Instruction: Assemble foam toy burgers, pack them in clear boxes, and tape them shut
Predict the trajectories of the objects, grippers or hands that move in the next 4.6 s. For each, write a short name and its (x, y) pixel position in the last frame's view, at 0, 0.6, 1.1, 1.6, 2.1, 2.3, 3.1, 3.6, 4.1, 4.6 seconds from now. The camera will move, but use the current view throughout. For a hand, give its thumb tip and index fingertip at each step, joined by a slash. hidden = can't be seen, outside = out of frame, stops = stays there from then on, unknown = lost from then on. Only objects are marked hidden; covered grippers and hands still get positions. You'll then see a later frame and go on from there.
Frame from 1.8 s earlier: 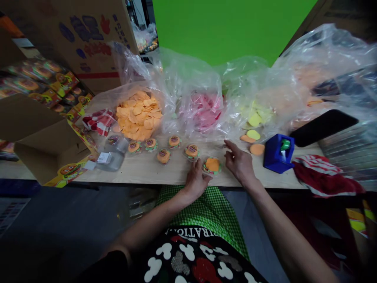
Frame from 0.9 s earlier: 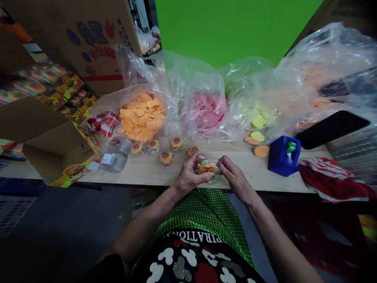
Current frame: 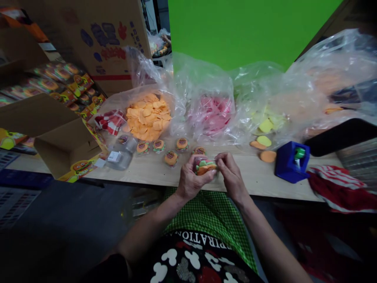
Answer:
toy burger in clear box: (206, 167) (206, 168) (207, 171) (203, 175) (209, 168) (210, 167) (205, 173) (200, 223) (200, 222) (202, 211)
left hand: (215, 170)/(206, 160) (215, 174)/(205, 163) (205, 163)/(204, 166) (202, 165)/(203, 168) (203, 172)/(199, 173) (203, 172)/(200, 174) (202, 164)/(203, 166) (203, 211)/(200, 211) (200, 213)/(199, 216) (208, 221)/(205, 206)
right hand: (219, 160)/(217, 164) (214, 157)/(212, 165) (213, 157)/(211, 164) (208, 160)/(208, 168) (213, 157)/(215, 162) (214, 157)/(215, 162) (212, 159)/(210, 167) (205, 209)/(208, 219) (202, 211)/(205, 219) (208, 199)/(213, 208)

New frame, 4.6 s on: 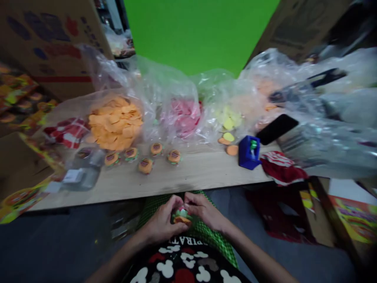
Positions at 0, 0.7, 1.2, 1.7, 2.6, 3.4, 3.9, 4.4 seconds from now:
toy burger in clear box: (182, 216) (188, 183) (190, 180) (180, 165) (177, 166) (178, 168) (90, 178) (61, 190)
left hand: (188, 225)/(185, 209) (192, 180)/(185, 172) (193, 177)/(186, 169) (176, 160)/(178, 158) (178, 163)/(172, 157) (173, 168)/(176, 163) (87, 182)/(91, 170) (49, 190)/(54, 182)
right hand: (186, 202)/(192, 210) (254, 159)/(257, 160) (254, 166)/(257, 173) (255, 174)/(257, 179) unknown

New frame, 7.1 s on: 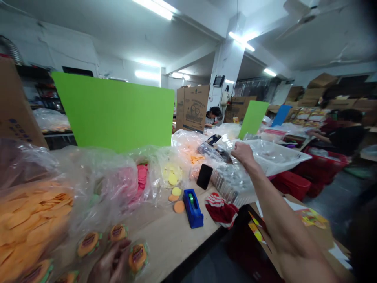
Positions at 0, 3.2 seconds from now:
left hand: (136, 240)/(136, 235) (132, 176)/(124, 170)
right hand: (233, 150)/(232, 149) (218, 174)/(213, 177)

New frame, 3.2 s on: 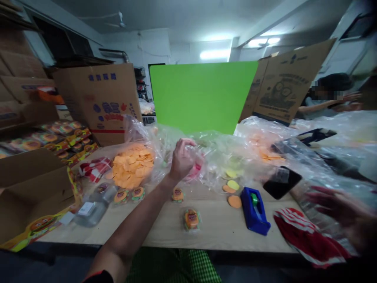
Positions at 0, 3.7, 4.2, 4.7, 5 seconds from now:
clear plastic tray insert: hidden (2, 217) (33, 207) (42, 201) (38, 202)
left hand: (200, 152)/(194, 145) (38, 224)/(41, 208) (52, 220)/(60, 219) (65, 201)/(63, 202) (85, 188)/(82, 180)

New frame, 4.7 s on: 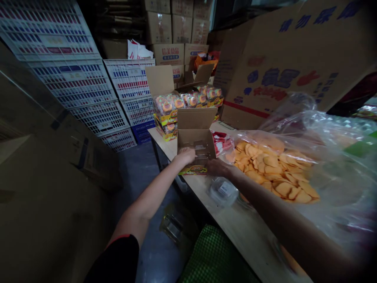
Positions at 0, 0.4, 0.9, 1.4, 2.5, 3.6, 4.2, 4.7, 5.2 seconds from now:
toy burger in clear box: hidden (249, 196) (249, 196) (249, 196) (261, 206) hidden (193, 141) (200, 142) (200, 142)
toy burger in clear box: hidden (294, 254) (294, 254) (294, 254) hidden (208, 143) (200, 143) stops
left hand: (199, 157)/(195, 155) (211, 155)/(209, 145) (209, 153)/(208, 145) (216, 145)/(216, 140) (261, 215)/(276, 208) unknown
right hand: (208, 170)/(208, 172) (231, 158)/(221, 156) (283, 189)/(267, 187) (361, 245)/(333, 227) unknown

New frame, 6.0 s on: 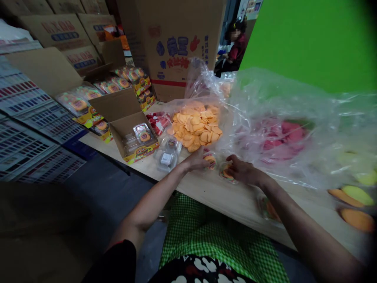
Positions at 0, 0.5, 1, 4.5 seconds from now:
toy burger in clear box: (209, 160) (121, 126) (128, 137) (119, 136)
toy burger in clear box: (228, 171) (203, 157) (174, 141) hidden
left hand: (213, 167)/(210, 153) (124, 129)/(124, 120) (127, 138)/(130, 134) (109, 131)/(114, 130)

